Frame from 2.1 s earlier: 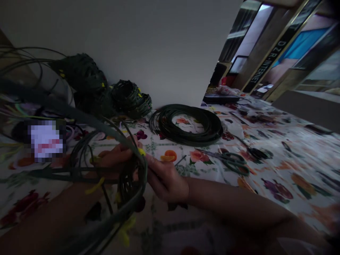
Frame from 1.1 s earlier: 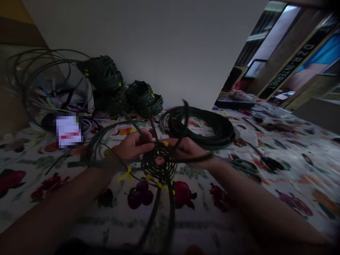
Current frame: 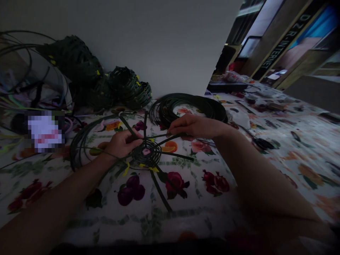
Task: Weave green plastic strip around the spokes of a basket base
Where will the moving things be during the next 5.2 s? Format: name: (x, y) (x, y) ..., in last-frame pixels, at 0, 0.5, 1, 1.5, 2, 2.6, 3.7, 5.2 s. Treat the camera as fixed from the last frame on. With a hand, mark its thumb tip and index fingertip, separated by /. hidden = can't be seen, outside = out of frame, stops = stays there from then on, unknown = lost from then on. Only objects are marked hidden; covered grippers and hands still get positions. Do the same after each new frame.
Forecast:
green woven basket base with spokes: (146, 152) (145, 150) (143, 143) (146, 149) (145, 149) (145, 146) (148, 146) (142, 147)
left hand: (145, 140)/(141, 138) (141, 138)/(138, 136) (139, 133)/(134, 132) (143, 138)/(138, 136) (142, 137)/(138, 136) (142, 136)/(138, 133) (144, 141)/(143, 140) (146, 136)/(143, 139)
right hand: (171, 132)/(170, 138) (178, 130)/(181, 134) (180, 133)/(178, 132) (159, 140)/(159, 143) (159, 140)/(167, 144) (160, 139)/(165, 138) (162, 141)/(163, 140) (156, 138)/(156, 136)

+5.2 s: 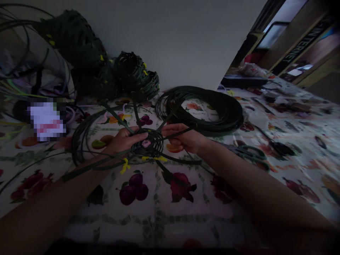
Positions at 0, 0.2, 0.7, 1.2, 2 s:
green woven basket base with spokes: (147, 144) (147, 144) (148, 145) (148, 146) (157, 136)
right hand: (163, 135)/(163, 133) (162, 135)/(162, 134) (163, 134)/(164, 135) (159, 132)/(165, 135) (168, 124)/(175, 127)

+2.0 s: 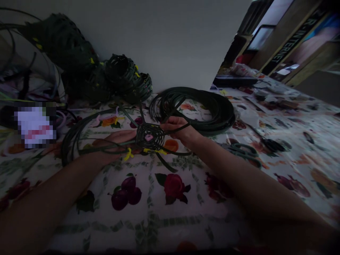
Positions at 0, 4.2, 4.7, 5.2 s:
green woven basket base with spokes: (149, 137) (146, 125) (144, 125) (145, 131)
loosely looped green weaving strip: (71, 137) hidden (63, 135) (66, 133)
right hand: (160, 126)/(167, 128) (163, 119)/(170, 124) (162, 119)/(173, 127) (160, 121)/(171, 127)

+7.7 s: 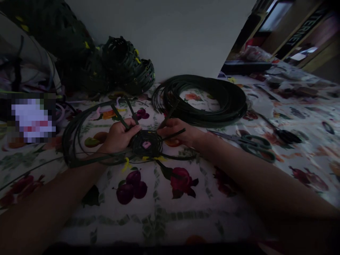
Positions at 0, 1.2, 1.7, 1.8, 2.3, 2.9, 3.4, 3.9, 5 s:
green woven basket base with spokes: (147, 145) (152, 136) (150, 138) (149, 137) (149, 140) (149, 136) (150, 135) (151, 135) (150, 139)
loosely looped green weaving strip: (72, 132) (72, 128) (71, 129) (71, 129) (71, 131) (67, 132) (65, 134) (63, 133) (66, 132)
left hand: (143, 126)/(138, 132) (142, 126)/(141, 128) (144, 129)/(140, 128) (143, 126)/(140, 126) (143, 126)/(138, 130) (141, 121)/(138, 127) (145, 134)/(138, 132) (142, 126)/(141, 124) (144, 130)/(140, 127)

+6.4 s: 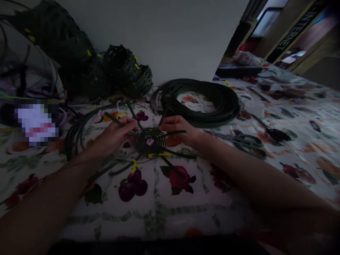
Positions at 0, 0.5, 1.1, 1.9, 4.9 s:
green woven basket base with spokes: (150, 142) (147, 146) (147, 145) (145, 143) (148, 116)
loosely looped green weaving strip: (74, 132) (73, 133) (73, 133) (71, 135) (65, 135)
left hand: (137, 121)/(138, 125) (140, 125)/(140, 132) (140, 123)/(139, 131) (135, 118)/(136, 126) (137, 132)/(133, 133)
right hand: (158, 128)/(166, 130) (157, 132)/(165, 133) (157, 132)/(162, 133) (154, 129)/(162, 130) (166, 111)/(169, 113)

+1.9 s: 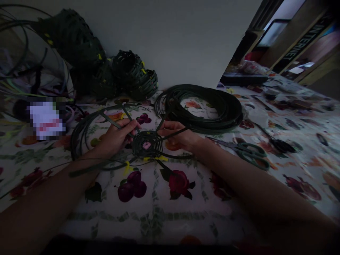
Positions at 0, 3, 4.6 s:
green woven basket base with spokes: (147, 145) (151, 119) (151, 117)
left hand: (139, 121)/(139, 128) (140, 134)/(136, 135) (148, 135)/(145, 129)
right hand: (157, 132)/(164, 134) (169, 116)/(172, 118) (171, 114)/(172, 116)

